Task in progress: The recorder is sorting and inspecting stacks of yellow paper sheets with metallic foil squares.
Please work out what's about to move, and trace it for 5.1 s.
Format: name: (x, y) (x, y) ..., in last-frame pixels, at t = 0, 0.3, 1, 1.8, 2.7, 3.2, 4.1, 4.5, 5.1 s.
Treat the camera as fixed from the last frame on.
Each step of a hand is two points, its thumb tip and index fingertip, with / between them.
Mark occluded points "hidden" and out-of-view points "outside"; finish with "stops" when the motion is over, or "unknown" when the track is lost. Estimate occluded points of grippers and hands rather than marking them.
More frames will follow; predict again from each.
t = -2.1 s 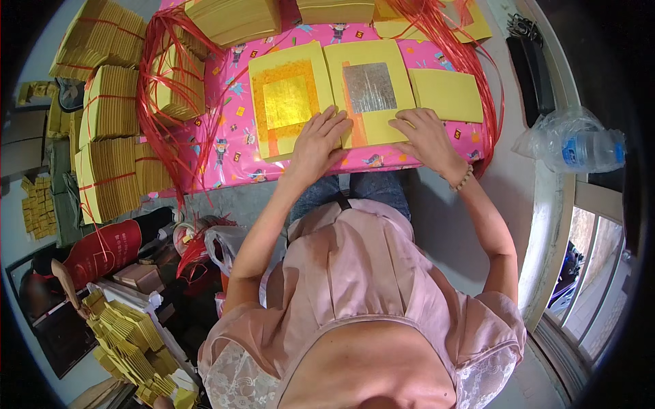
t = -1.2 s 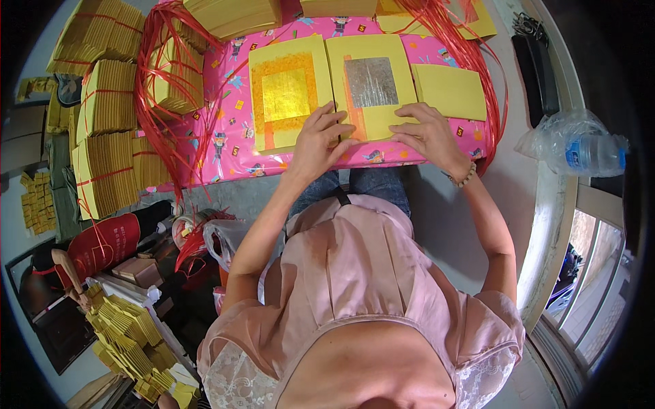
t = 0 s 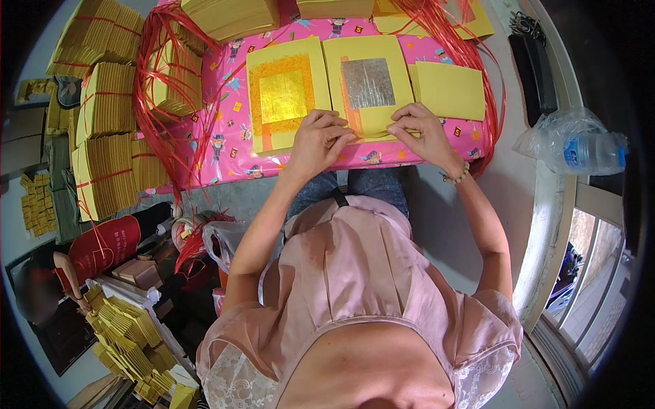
yellow paper sheets with silver foil square: (367, 87) (368, 82) (366, 56) stops
left hand: (348, 138)/(350, 131) (351, 130)/(346, 124) (383, 107)/(380, 71) (385, 100)/(374, 62) (388, 105)/(381, 72) (391, 104)/(379, 71) (380, 112)/(362, 78) (372, 111)/(354, 79) (374, 111)/(353, 79)
right hand: (393, 133)/(394, 129) (391, 135)/(392, 120) (375, 39)/(379, 37) (360, 39)/(359, 36) (365, 42)/(363, 33) (384, 74)/(392, 72) (374, 80)/(388, 71) stops

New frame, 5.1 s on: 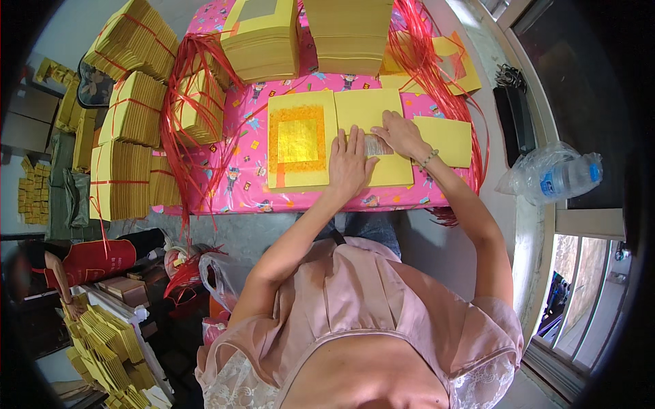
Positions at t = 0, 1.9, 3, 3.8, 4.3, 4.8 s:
yellow paper sheets with silver foil square: (368, 111) (445, 139) (435, 141) (441, 141) stops
left hand: (375, 160)/(359, 130) (428, 146)/(419, 136) (420, 155)/(425, 152) (357, 186)/(359, 172) (352, 191)/(353, 179) (350, 186)/(351, 178)
right hand: (373, 130)/(389, 122) (466, 149)/(469, 144) (458, 146)/(470, 139) (422, 161)/(423, 148) (386, 189)/(384, 174) (387, 183)/(389, 177)

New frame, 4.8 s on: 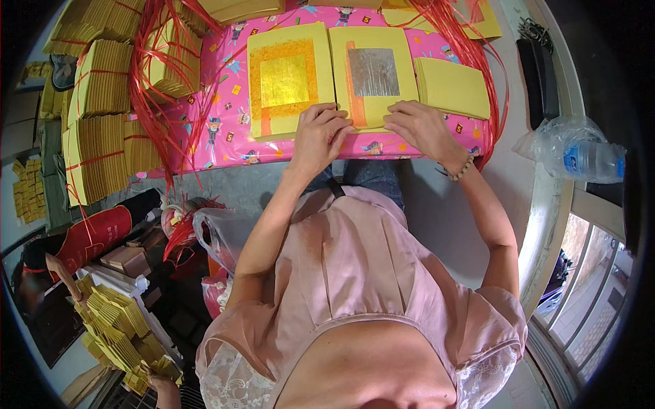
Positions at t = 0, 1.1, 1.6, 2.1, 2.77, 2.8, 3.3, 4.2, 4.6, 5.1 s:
yellow paper sheets with silver foil square: (374, 77) (373, 77) (373, 65) (375, 48) (372, 49) stops
left hand: (348, 131)/(349, 122) (350, 127)/(346, 123) (352, 110)/(348, 92) (388, 102)/(389, 63) (387, 94)/(382, 55) (387, 94)/(382, 55) (387, 92)/(384, 56) (384, 93)/(383, 64) (385, 97)/(378, 63) (383, 100)/(368, 63)
right hand: (391, 129)/(393, 121) (392, 127)/(392, 121) (397, 103)/(399, 97) (381, 30)/(382, 27) (369, 30)/(368, 26) (368, 30)/(368, 27) unknown

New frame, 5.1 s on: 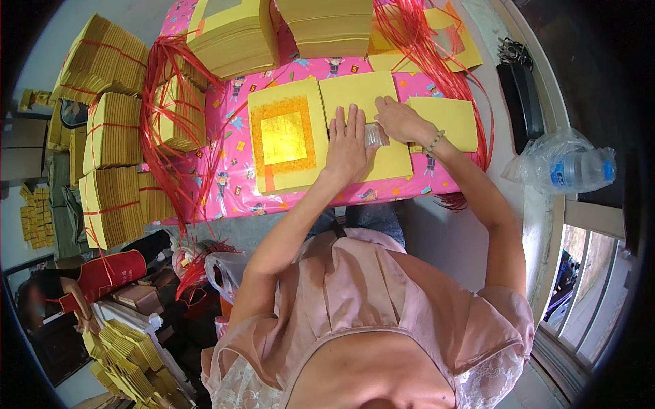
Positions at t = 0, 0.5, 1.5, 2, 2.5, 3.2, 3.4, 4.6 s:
yellow paper sheets with silver foil square: (358, 98) (358, 97) (377, 105) (438, 117) (436, 123) (434, 125) (431, 125) (443, 124)
left hand: (375, 146)/(358, 112) (355, 124)/(340, 102) (349, 133)/(330, 111) (415, 121)/(404, 115) (420, 128)/(406, 120) (417, 128)/(402, 114) (397, 133)/(390, 118) (348, 184)/(347, 170)
right hand: (376, 118)/(382, 109) (375, 118)/(373, 108) (415, 113)/(422, 104) (465, 125)/(468, 124) (461, 128)/(468, 127) (431, 133)/(439, 111) (430, 133)/(439, 110) (383, 176)/(384, 164)

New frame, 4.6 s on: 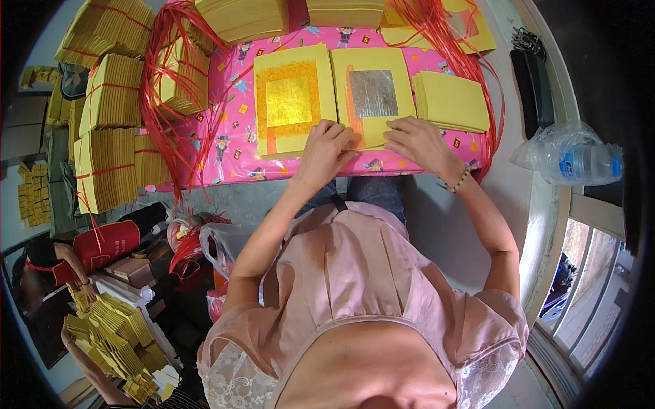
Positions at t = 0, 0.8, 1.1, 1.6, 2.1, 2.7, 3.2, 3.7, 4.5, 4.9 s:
yellow paper sheets with silver foil square: (372, 96) (373, 97) (373, 97) (373, 97) (372, 88) (375, 70) stops
left hand: (354, 154)/(354, 139) (352, 149)/(351, 140) (351, 147)/(349, 141) (351, 145)/(349, 141) (356, 131)/(354, 119) (387, 118)/(386, 80) unknown
right hand: (390, 148)/(391, 137) (390, 144)/(393, 137) (391, 142)/(392, 138) (391, 142)/(392, 137) (395, 126)/(397, 120) (376, 50)/(377, 46) (366, 51)/(365, 49) (368, 52)/(366, 49) (370, 50)/(370, 45) (390, 92)/(398, 87)

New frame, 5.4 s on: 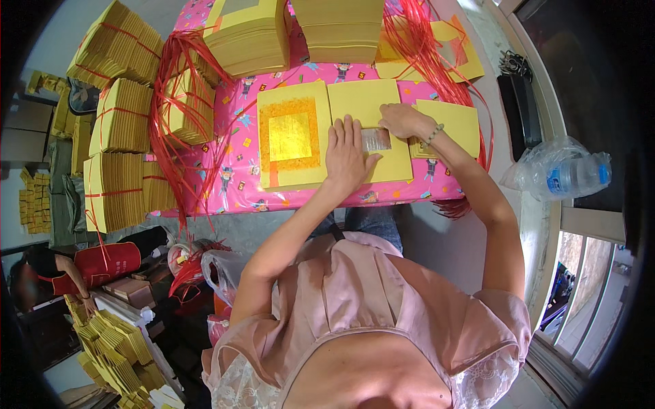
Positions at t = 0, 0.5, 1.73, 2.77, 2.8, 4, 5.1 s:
yellow paper sheets with silver foil square: (364, 104) (363, 104) (363, 94) (440, 122) (440, 123) (436, 128) (443, 129)
left hand: (377, 156)/(353, 120) (374, 159)/(350, 126) (346, 97)/(328, 91) (424, 127)/(416, 123) (425, 128)/(416, 125) (396, 132)/(389, 118) (355, 186)/(349, 175)
right hand: (381, 126)/(388, 118) (373, 124)/(385, 119) (374, 120)/(380, 113) (469, 136)/(471, 129) (468, 136)/(471, 130) (446, 136)/(450, 126) (387, 176)/(394, 173)

